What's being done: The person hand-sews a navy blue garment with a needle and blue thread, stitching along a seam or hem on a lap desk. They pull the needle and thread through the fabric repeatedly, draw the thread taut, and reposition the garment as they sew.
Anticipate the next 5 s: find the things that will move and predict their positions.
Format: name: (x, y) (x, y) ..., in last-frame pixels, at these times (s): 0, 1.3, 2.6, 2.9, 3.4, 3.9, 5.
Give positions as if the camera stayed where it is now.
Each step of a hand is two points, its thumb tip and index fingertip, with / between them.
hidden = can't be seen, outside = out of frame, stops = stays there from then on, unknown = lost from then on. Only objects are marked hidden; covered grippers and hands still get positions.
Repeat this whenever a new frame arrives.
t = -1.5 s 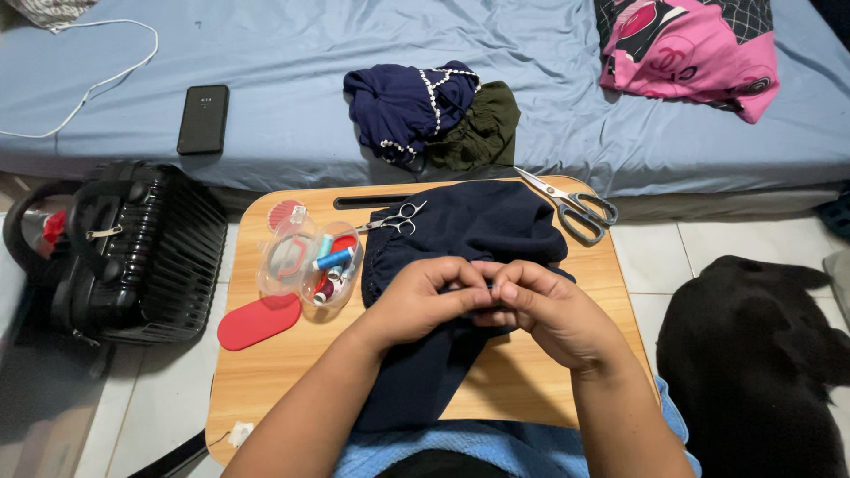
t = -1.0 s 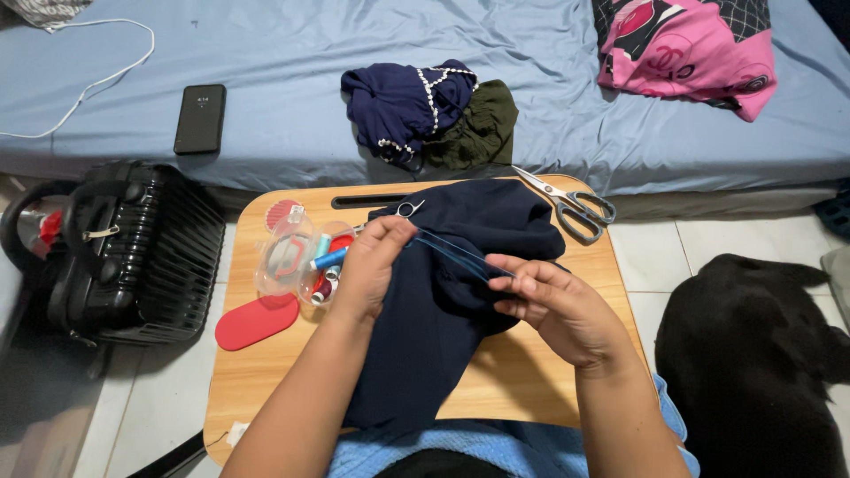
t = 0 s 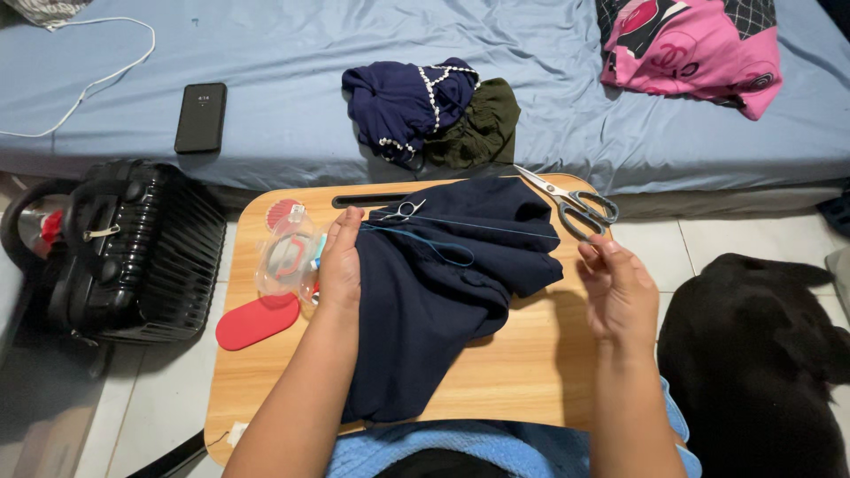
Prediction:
navy blue garment: (438, 289) (444, 297) (449, 284) (452, 287) (446, 283) (450, 285) (464, 282)
needle with blue thread: (545, 236) (455, 283) (469, 278) (466, 271) (448, 257) (454, 269) (470, 273)
left hand: (353, 211)/(359, 208) (433, 287)/(444, 248) (447, 306)/(442, 275) (446, 280)/(449, 280) (427, 256)/(427, 258) (435, 274)/(431, 278) (452, 273)/(449, 273)
right hand: (613, 244)/(601, 242) (468, 294)/(466, 288) (484, 273)/(486, 270) (483, 267)/(483, 261) (476, 282)/(462, 262) (487, 285)/(471, 267) (498, 288)/(484, 272)

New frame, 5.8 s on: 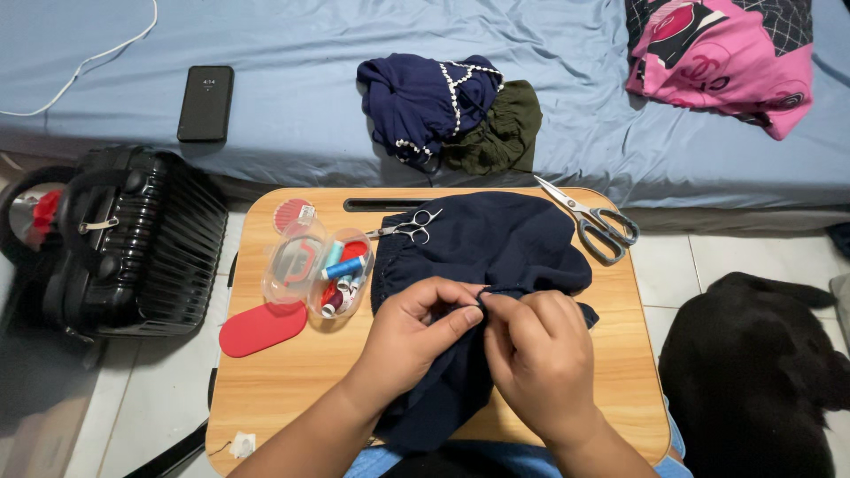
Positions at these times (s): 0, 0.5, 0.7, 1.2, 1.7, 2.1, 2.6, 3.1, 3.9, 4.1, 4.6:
navy blue garment: (475, 285) (477, 309) (477, 311) (474, 311) (474, 329) (481, 327) (482, 327) (483, 329) (477, 333) (478, 341) (463, 320)
needle with blue thread: (481, 297) (479, 305) (478, 307) (487, 330) (492, 365) (499, 363) (498, 358) (497, 363) (480, 330) (482, 330) (542, 330)
left hand: (473, 315)/(476, 308) (460, 302)/(457, 295) (460, 303)/(453, 297) (468, 321)/(461, 316) (471, 356)/(465, 353) (480, 352)/(474, 352) (477, 348)/(471, 346) (480, 355)/(474, 354) (477, 321)/(467, 320) (478, 326)/(468, 324) (416, 274)/(413, 277)
right hand: (492, 315)/(490, 298) (499, 313)/(498, 306) (496, 317)/(494, 310) (510, 344)/(506, 333) (510, 376)/(510, 371) (516, 371)/(511, 366) (513, 364)/(508, 360) (510, 369)/(507, 365) (491, 338)/(493, 321) (494, 337)/(491, 329) (620, 308)/(618, 304)

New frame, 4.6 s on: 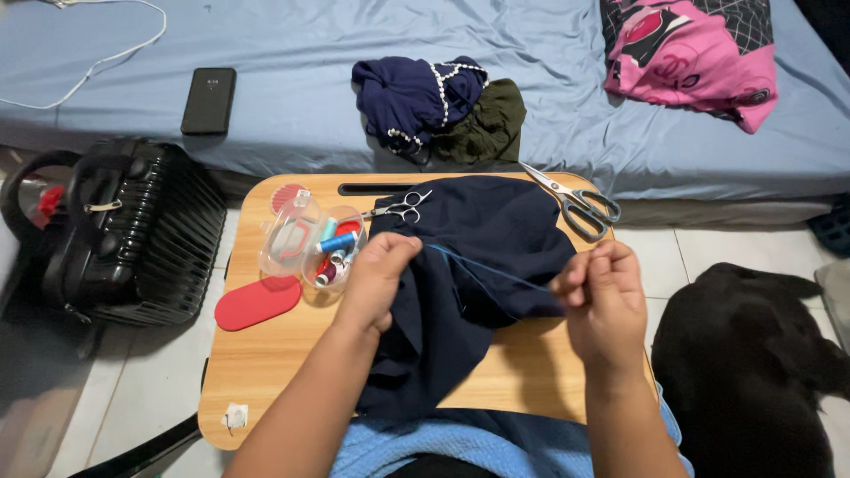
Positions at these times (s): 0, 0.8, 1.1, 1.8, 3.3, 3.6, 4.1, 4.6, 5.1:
needle with blue thread: (531, 284) (469, 264) (471, 275) (466, 254) (479, 244) (460, 253) (480, 263) (459, 258) (462, 264)
left hand: (414, 242)/(412, 246) (429, 254)/(425, 255) (426, 232)/(425, 240) (431, 238)/(428, 239) (419, 230)/(417, 233) (426, 236)/(424, 239) (424, 235)/(421, 239) (438, 255)/(436, 258) (442, 261)/(437, 263)
right hand: (600, 259)/(599, 256) (481, 270)/(484, 260) (488, 287)/(487, 288) (486, 275)/(481, 263) (498, 258)/(499, 232) (469, 264)/(473, 260) (502, 261)/(496, 241) (474, 261)/(477, 256) (475, 272)/(482, 272)

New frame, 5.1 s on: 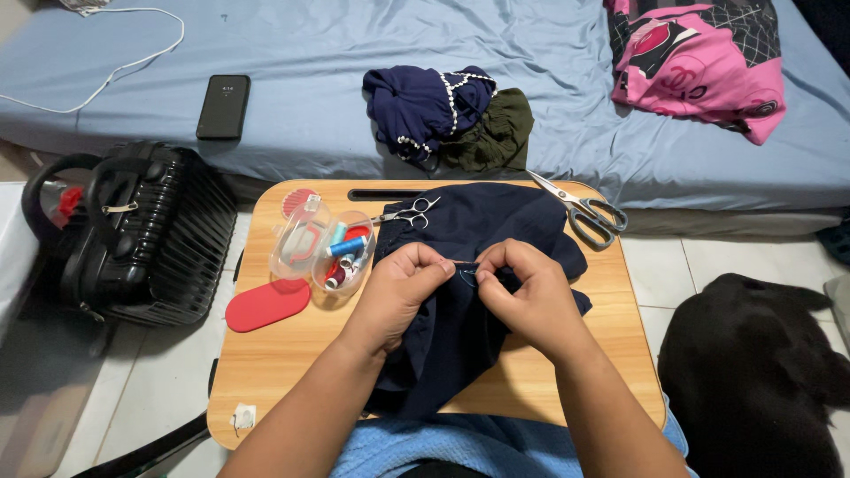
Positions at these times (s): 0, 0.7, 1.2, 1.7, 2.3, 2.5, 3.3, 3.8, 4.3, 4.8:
needle with blue thread: (469, 268) (473, 270) (468, 270) (472, 278) (474, 280) (475, 278) (470, 267) (474, 271) (485, 268) (486, 260)
left hand: (449, 265)/(445, 267) (462, 275)/(459, 270) (452, 268)/(451, 264) (455, 265)/(461, 270) (461, 269)/(468, 272) (463, 267)/(465, 268) (450, 260)/(458, 262) (461, 263)/(455, 265) (424, 245)/(423, 248) (415, 241)/(413, 243)
right hand: (482, 276)/(489, 276) (482, 274)/(494, 272) (477, 276)/(485, 272) (480, 279)/(484, 280) (483, 279)/(483, 281) (481, 277)/(479, 275) (478, 278)/(479, 275) (486, 270)/(489, 252) (570, 240)/(564, 238) (528, 263)/(529, 258)

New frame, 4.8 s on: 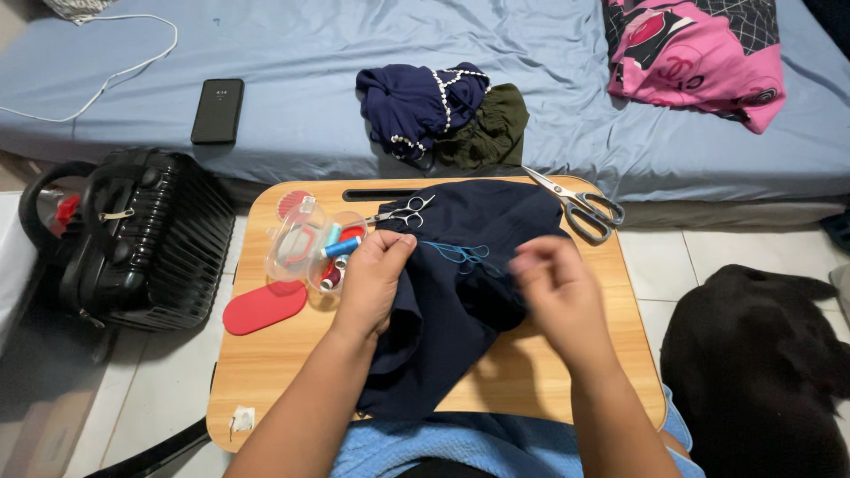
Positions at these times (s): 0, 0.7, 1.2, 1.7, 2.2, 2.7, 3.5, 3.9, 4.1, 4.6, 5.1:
needle with blue thread: (481, 258) (484, 250) (485, 261) (478, 250) (481, 248) (455, 254) (475, 287) (525, 295) (480, 272) (464, 268) (465, 268)
left hand: (409, 239)/(408, 242) (403, 233)/(405, 238) (408, 238)/(408, 239) (400, 233)/(402, 236) (412, 240)/(412, 241) (428, 250)/(428, 251) (416, 243)/(416, 246) (421, 250)/(419, 252) (427, 251)/(425, 253) (441, 262)/(443, 264) (446, 267)/(447, 269)
right hand: (522, 259)/(524, 254) (518, 259)/(518, 259) (522, 249)/(526, 229) (512, 257)/(510, 256) (509, 255)/(510, 244) (468, 260)/(469, 254) (489, 296)/(486, 298) (546, 281)/(529, 265) (511, 277)/(498, 264) (480, 273)/(482, 264) (478, 279)/(483, 276)

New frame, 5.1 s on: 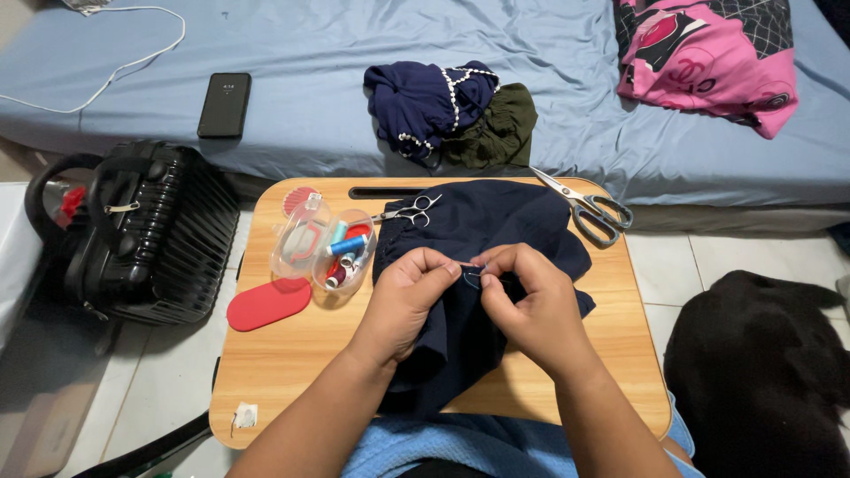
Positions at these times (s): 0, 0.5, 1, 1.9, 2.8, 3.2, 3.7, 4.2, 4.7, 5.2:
left hand: (454, 267)/(455, 270) (454, 270)/(455, 270) (470, 285)/(466, 276) (461, 273)/(465, 273) (460, 273)/(459, 271) (453, 268)/(453, 267) (453, 269)/(453, 270) (459, 271)/(460, 270) stops
right hand: (486, 280)/(491, 277) (489, 281)/(498, 275) (481, 277)/(496, 275) (489, 284)/(498, 283) (493, 288)/(499, 283) (503, 287)/(499, 280) (498, 289)/(490, 278) stops

